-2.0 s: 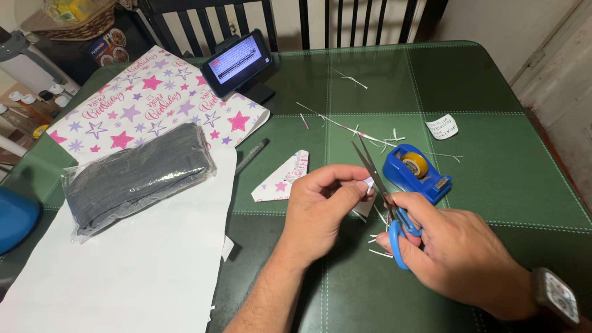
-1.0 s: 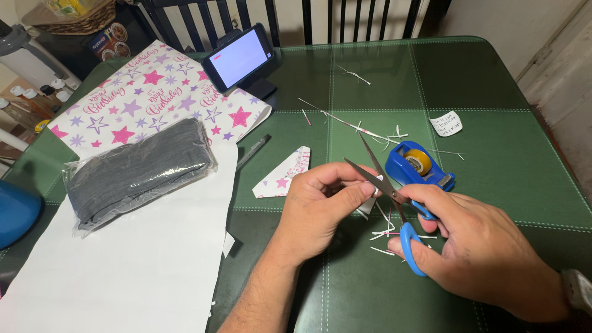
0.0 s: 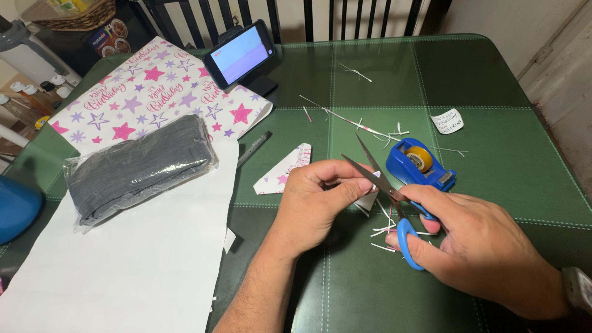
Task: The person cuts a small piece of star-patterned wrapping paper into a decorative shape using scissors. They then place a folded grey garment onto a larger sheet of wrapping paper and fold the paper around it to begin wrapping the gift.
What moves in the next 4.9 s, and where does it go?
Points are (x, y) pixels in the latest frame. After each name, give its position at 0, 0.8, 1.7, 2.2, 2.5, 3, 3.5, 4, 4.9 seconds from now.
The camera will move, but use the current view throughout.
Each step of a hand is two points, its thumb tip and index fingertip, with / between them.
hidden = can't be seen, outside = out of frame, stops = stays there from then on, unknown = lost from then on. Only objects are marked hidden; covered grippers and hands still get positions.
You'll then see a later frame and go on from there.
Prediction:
blue-handled scissors: (395, 197) (396, 197) (391, 194) (392, 193) (390, 192) (389, 190) stops
small folded piece of star-patterned paper: (376, 179) (374, 179) (372, 173) (374, 176) (374, 176) (373, 175) (365, 168) (373, 170) (372, 169)
left hand: (364, 185)/(369, 183) (363, 185)/(368, 183) (363, 179)/(370, 169) (364, 183)/(368, 181) (366, 183)/(369, 179) (365, 179)/(369, 175) (357, 173)/(363, 165) (363, 177)/(367, 169) (364, 175)/(368, 168)
right hand: (394, 243)/(401, 194) (393, 239)/(400, 191) (387, 239)/(397, 187) (388, 239)/(400, 193) (386, 238)/(396, 189) (384, 235)/(392, 185) (380, 240)/(391, 187) (381, 236)/(390, 189) (381, 233)/(389, 185)

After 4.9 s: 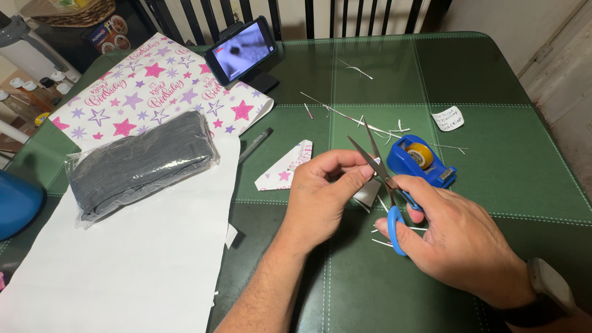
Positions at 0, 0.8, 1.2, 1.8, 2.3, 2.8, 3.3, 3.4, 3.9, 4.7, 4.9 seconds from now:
blue-handled scissors: (389, 184) (391, 183) (390, 183) (450, 155) (406, 132) (395, 117) (389, 168) (389, 178) (386, 177) (379, 171) (380, 170)
small folded piece of star-patterned paper: (375, 166) (374, 165) (373, 164) (366, 160) (370, 164) (359, 151) (316, 133) (314, 133) (318, 137) (326, 137) (327, 136)
left hand: (367, 171)/(370, 164) (366, 170)/(370, 162) (365, 170)/(369, 162) (360, 167)/(363, 157) (366, 169)/(368, 161) (353, 160)/(355, 154) (311, 140)/(313, 135) (309, 139)/(312, 134) (313, 141)/(316, 137) (321, 141)/(324, 137) (322, 141)/(325, 137)
right hand: (383, 229)/(391, 182) (385, 225)/(393, 181) (381, 224)/(392, 181) (419, 185)/(421, 154) (384, 160)/(388, 130) (375, 150)/(379, 122) (397, 196)/(395, 169) (399, 205)/(397, 175) (391, 204)/(391, 178) (372, 202)/(381, 170) (371, 201)/(380, 172)

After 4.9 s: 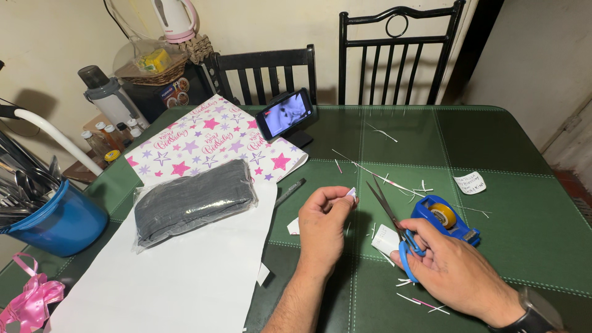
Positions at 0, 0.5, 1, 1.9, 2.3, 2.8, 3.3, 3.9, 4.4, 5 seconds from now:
small folded piece of star-patterned paper: (352, 193) (353, 195) (353, 196) (353, 195) (353, 195) (352, 195) (355, 194) (367, 201) (378, 210) (378, 209)
left hand: (348, 198)/(350, 195) (348, 199)/(351, 196) (348, 200)/(350, 196) (349, 199)/(351, 197) (349, 199)/(351, 197) (348, 199)/(351, 196) (351, 199)/(353, 193) (361, 206)/(363, 199) (372, 215)/(373, 209) (372, 215)/(373, 210)

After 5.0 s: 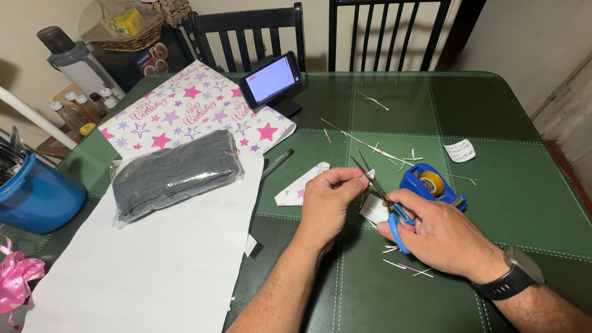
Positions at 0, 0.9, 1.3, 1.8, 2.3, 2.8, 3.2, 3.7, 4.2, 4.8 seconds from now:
right hand: (377, 227)/(387, 204) (376, 226)/(385, 202) (376, 225)/(386, 202) (376, 225)/(384, 200) (373, 228)/(384, 197) (375, 227)/(385, 196) stops

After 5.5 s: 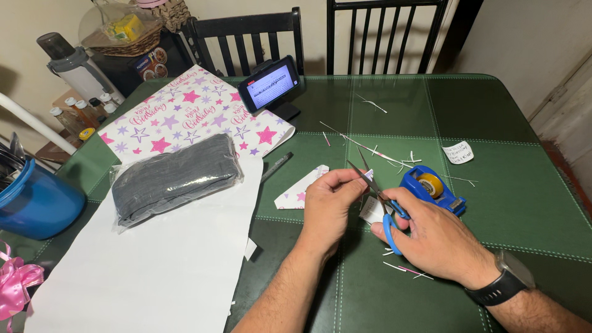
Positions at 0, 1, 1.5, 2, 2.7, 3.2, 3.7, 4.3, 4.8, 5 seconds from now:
blue-handled scissors: (382, 197) (381, 197) (381, 196) (381, 196) (381, 197) (381, 197) (382, 196) (394, 206) (392, 214) (391, 211)
small folded piece of star-patterned paper: (368, 176) (367, 175) (366, 173) (365, 172) (365, 172) (364, 171) (364, 172) (338, 161) stops
left hand: (361, 182)/(365, 176) (360, 182)/(363, 176) (359, 180)/(359, 173) (359, 179)/(360, 172) (359, 178)/(362, 172) (359, 178)/(360, 172) (359, 178)/(362, 172) (334, 167)/(336, 162) stops
right hand: (370, 230)/(383, 197) (370, 228)/(384, 197) (369, 227)/(383, 199) (368, 227)/(382, 196) (368, 224)/(381, 196) (368, 224)/(381, 195) (369, 223)/(383, 198) (395, 230)/(398, 206) (386, 236)/(388, 214) (386, 233)/(391, 212)

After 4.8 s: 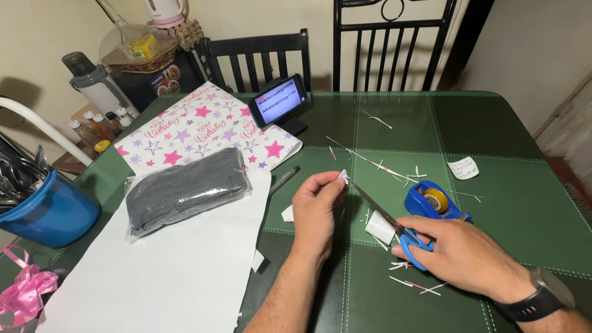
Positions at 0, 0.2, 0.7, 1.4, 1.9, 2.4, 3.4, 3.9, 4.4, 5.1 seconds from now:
blue-handled scissors: (398, 227) (397, 224) (394, 222) (393, 222) (392, 222) (391, 223) (391, 220) (390, 221) (399, 213) (395, 219)
small folded piece of star-patterned paper: (343, 177) (343, 175) (345, 177) (348, 179) (347, 178) (347, 178) (345, 177) (348, 178) (344, 178) (366, 183)
left hand: (339, 181)/(341, 176) (339, 179)/(342, 176) (341, 181)/(344, 177) (344, 182)/(346, 179) (344, 182)/(345, 179) (344, 183)/(344, 180) (343, 183)/(344, 179) (346, 183)/(347, 181) (342, 182)/(343, 179) (357, 189)/(357, 182)
right hand: (392, 249)/(395, 227) (392, 247)/(397, 225) (389, 246)/(394, 226) (385, 244)/(388, 223) (385, 246)/(390, 222) (383, 246)/(389, 225) (385, 245)/(390, 223) (382, 243)/(387, 221) (402, 240)/(396, 223) (389, 249)/(393, 226)

